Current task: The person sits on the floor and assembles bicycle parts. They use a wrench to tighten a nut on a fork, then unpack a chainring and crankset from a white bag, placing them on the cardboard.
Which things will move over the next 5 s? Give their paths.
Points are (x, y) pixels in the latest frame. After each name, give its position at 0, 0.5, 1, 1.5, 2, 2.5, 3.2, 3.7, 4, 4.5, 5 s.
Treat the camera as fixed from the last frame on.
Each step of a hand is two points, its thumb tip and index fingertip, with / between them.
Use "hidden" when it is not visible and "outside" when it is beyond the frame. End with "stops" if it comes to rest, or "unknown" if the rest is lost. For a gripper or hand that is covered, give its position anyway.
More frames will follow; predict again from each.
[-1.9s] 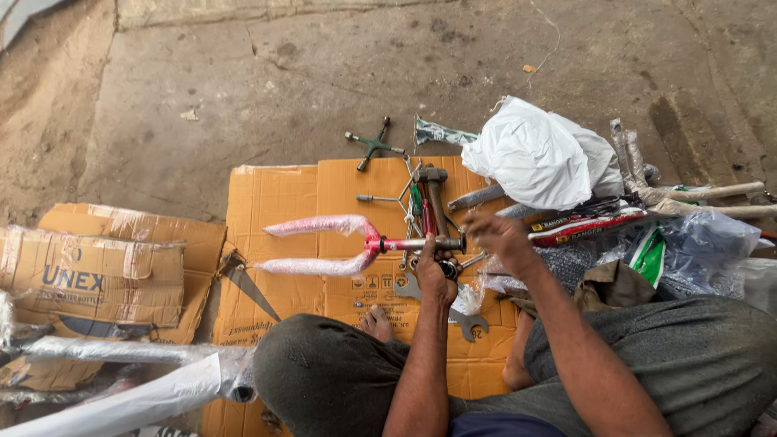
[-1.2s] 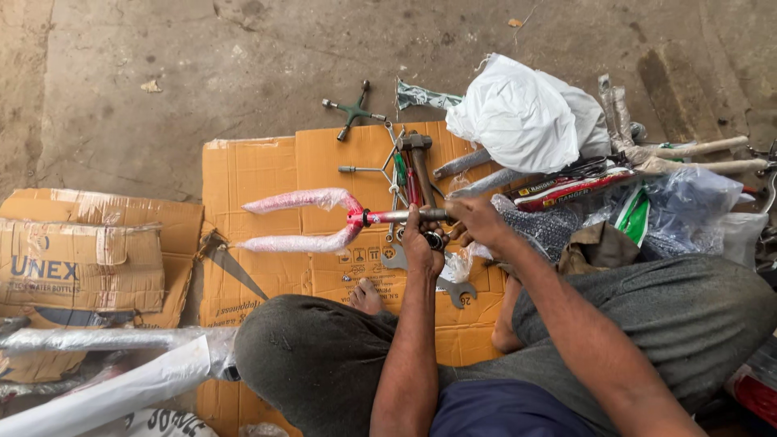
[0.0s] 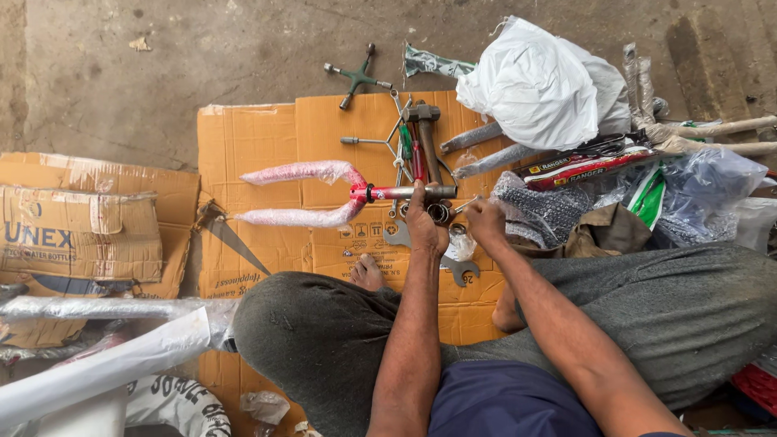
red bicycle fork in pink wrap: (346, 194) (345, 194) (345, 197) (340, 197) (336, 200) (343, 202) (435, 160) (387, 147) (296, 136) (283, 119) (283, 119)
left hand: (416, 183)/(434, 185) (411, 186)/(433, 185) (412, 186)/(433, 186) (407, 192)/(432, 188) (382, 195)/(393, 192) (374, 198)/(387, 201) (442, 195)/(447, 207) (427, 219)/(432, 217) (458, 225)/(441, 215) (408, 215)/(416, 217) (431, 206)/(437, 211)
right hand: (468, 207)/(466, 212) (449, 206)/(454, 198) (464, 193)/(459, 187) (446, 200)/(442, 188) (441, 217)/(440, 199) (451, 225)/(450, 209) (446, 223)/(445, 230) (405, 217)/(410, 214) (330, 199)/(339, 196) (363, 180)/(364, 175) (440, 208)/(433, 213)

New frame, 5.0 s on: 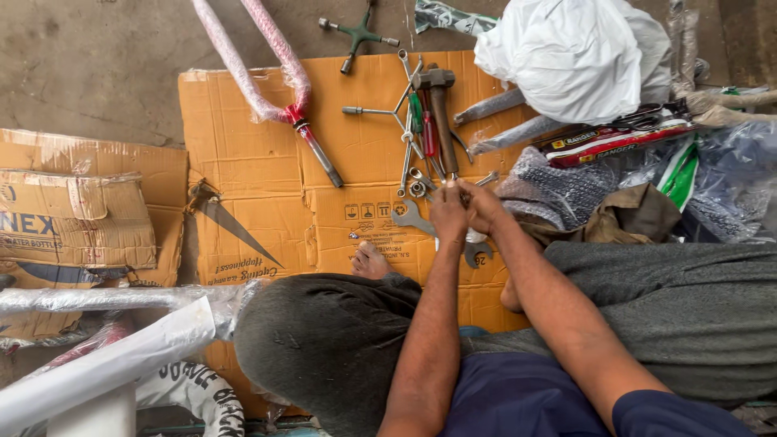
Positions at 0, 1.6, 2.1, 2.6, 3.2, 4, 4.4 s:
black bicycle fork in silver wrap: (507, 119) hidden (393, 80) (271, 105) (300, 94) (282, 150) (284, 146)
strip of clear plastic wrap: hidden hidden hidden hidden (487, 153) (488, 121) (501, 116)
left hand: (452, 182)/(457, 186) (511, 180)/(479, 147) (468, 169)/(461, 169) (415, 135)/(374, 97) (351, 84)/(389, 52) (323, 63)/(326, 62) (309, 59)/(326, 70)

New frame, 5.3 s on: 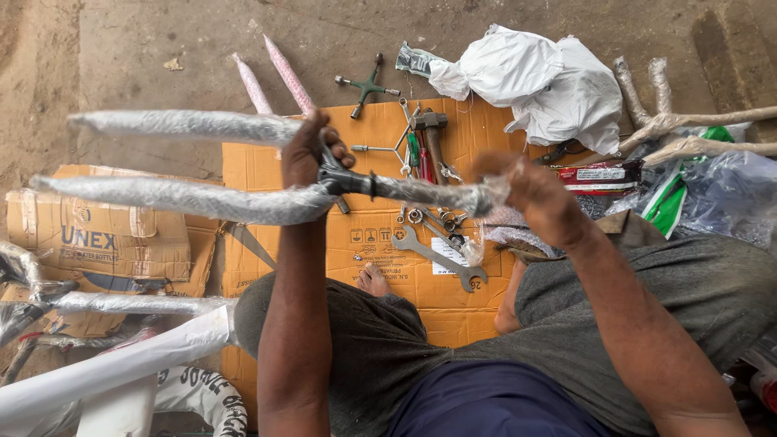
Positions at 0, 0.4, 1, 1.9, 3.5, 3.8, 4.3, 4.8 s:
black bicycle fork in silver wrap: (279, 170) (306, 132) (276, 109) (257, 116) (282, 130) (324, 144) (331, 156) (368, 139)
strip of clear plastic wrap: (467, 197) (437, 204) (406, 219) (436, 175) (434, 221) (535, 39) (453, 164) (468, 162)
left hand: (311, 112)/(327, 117) (269, 149)/(325, 97) (317, 123)/(317, 80) (277, 115)/(293, 107) (323, 125)/(309, 107) (354, 132)/(355, 119) (385, 146)/(375, 136) (420, 160)/(435, 147)
right hand: (485, 190)/(464, 181) (426, 221)/(431, 203) (420, 231)/(419, 207) (449, 175)/(450, 168) (453, 249)/(451, 242) (543, 124)/(531, 89) (458, 210)/(470, 176) (444, 194)/(467, 177)

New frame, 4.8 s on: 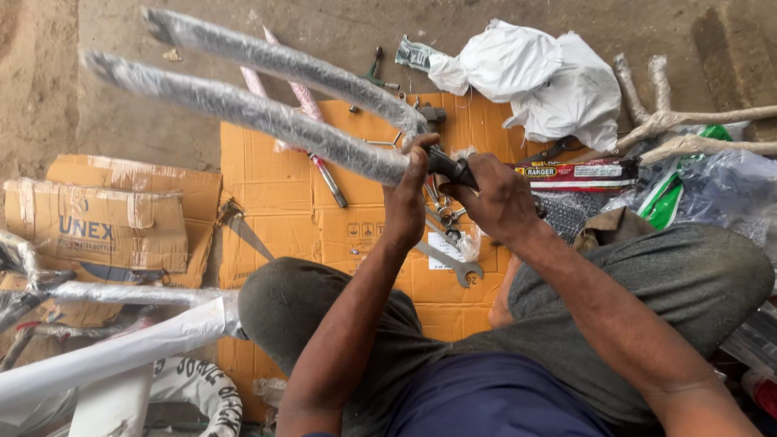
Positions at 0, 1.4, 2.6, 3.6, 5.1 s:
black bicycle fork in silver wrap: (370, 136) (376, 142) (311, 146) (426, 157) (338, 146)
strip of clear plastic wrap: (467, 160) (468, 168) (446, 175) stops
left hand: (421, 156)/(436, 144) (420, 180)/(416, 159) (365, 144)/(350, 129) (457, 169)/(458, 168) (350, 142)/(332, 125)
right hand: (444, 190)/(466, 174) (474, 158)/(474, 161) (424, 262)/(422, 258) (495, 96)/(489, 113) (428, 241)/(433, 238)

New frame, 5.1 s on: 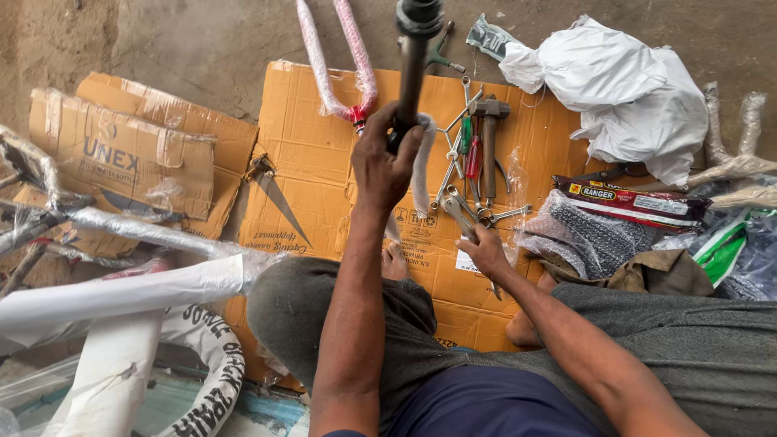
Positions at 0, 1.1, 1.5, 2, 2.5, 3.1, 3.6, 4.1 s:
black bicycle fork in silver wrap: (404, 131) (432, 136) (453, 144) (478, 128) (476, 139) (469, 154) (467, 165) (499, 151)
large flat open-ended wrench: (476, 246) (521, 180) (575, 155) (569, 138) (540, 165) (591, 143) (565, 152) (627, 127)
left hand: (419, 130)/(403, 106) (444, 144)/(436, 120) (469, 152)/(452, 115) (487, 148)/(476, 109) (482, 155)/(477, 122) (476, 168)/(472, 137) (471, 169)/(467, 144) (499, 164)/(494, 143)
right hand: (461, 239)/(466, 236) (537, 152)/(524, 153) (555, 163)/(572, 119) (565, 145)/(561, 113) (535, 177)/(541, 146) (567, 150)/(558, 115) (557, 167)/(561, 130) (610, 129)/(614, 92)

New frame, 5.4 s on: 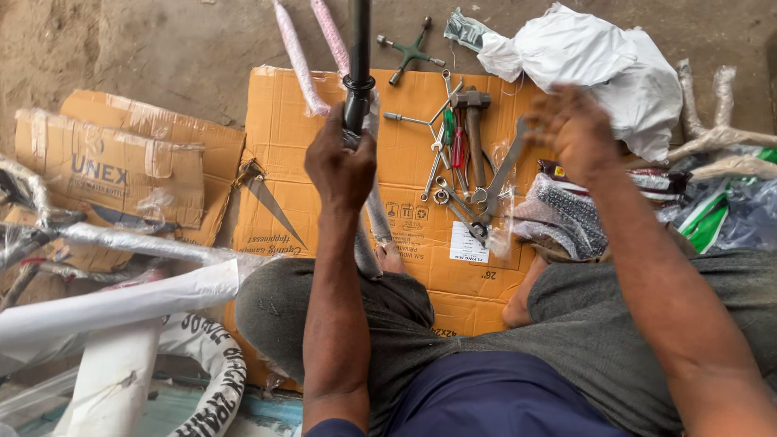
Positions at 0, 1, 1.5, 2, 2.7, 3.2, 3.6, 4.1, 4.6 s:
black bicycle fork in silver wrap: (357, 134) (390, 180) (405, 175) (402, 176) (401, 175) (403, 175) (402, 175) (400, 174) (396, 173)
left hand: (359, 131)/(342, 103) (463, 195)/(464, 186) (485, 188)/(482, 187) (484, 192)/(480, 191) (481, 191)/(481, 190) (484, 190)/(480, 191) (480, 190)/(478, 191) (479, 189)/(478, 189) (476, 185)/(474, 188)
right hand: (568, 98)/(551, 99) (505, 162)/(487, 173) (512, 200)/(515, 193) (520, 207)/(517, 193) (519, 199)/(513, 196) (518, 200)/(517, 192) (516, 194)/(508, 197) (505, 202)/(509, 189) (515, 199)/(514, 190)

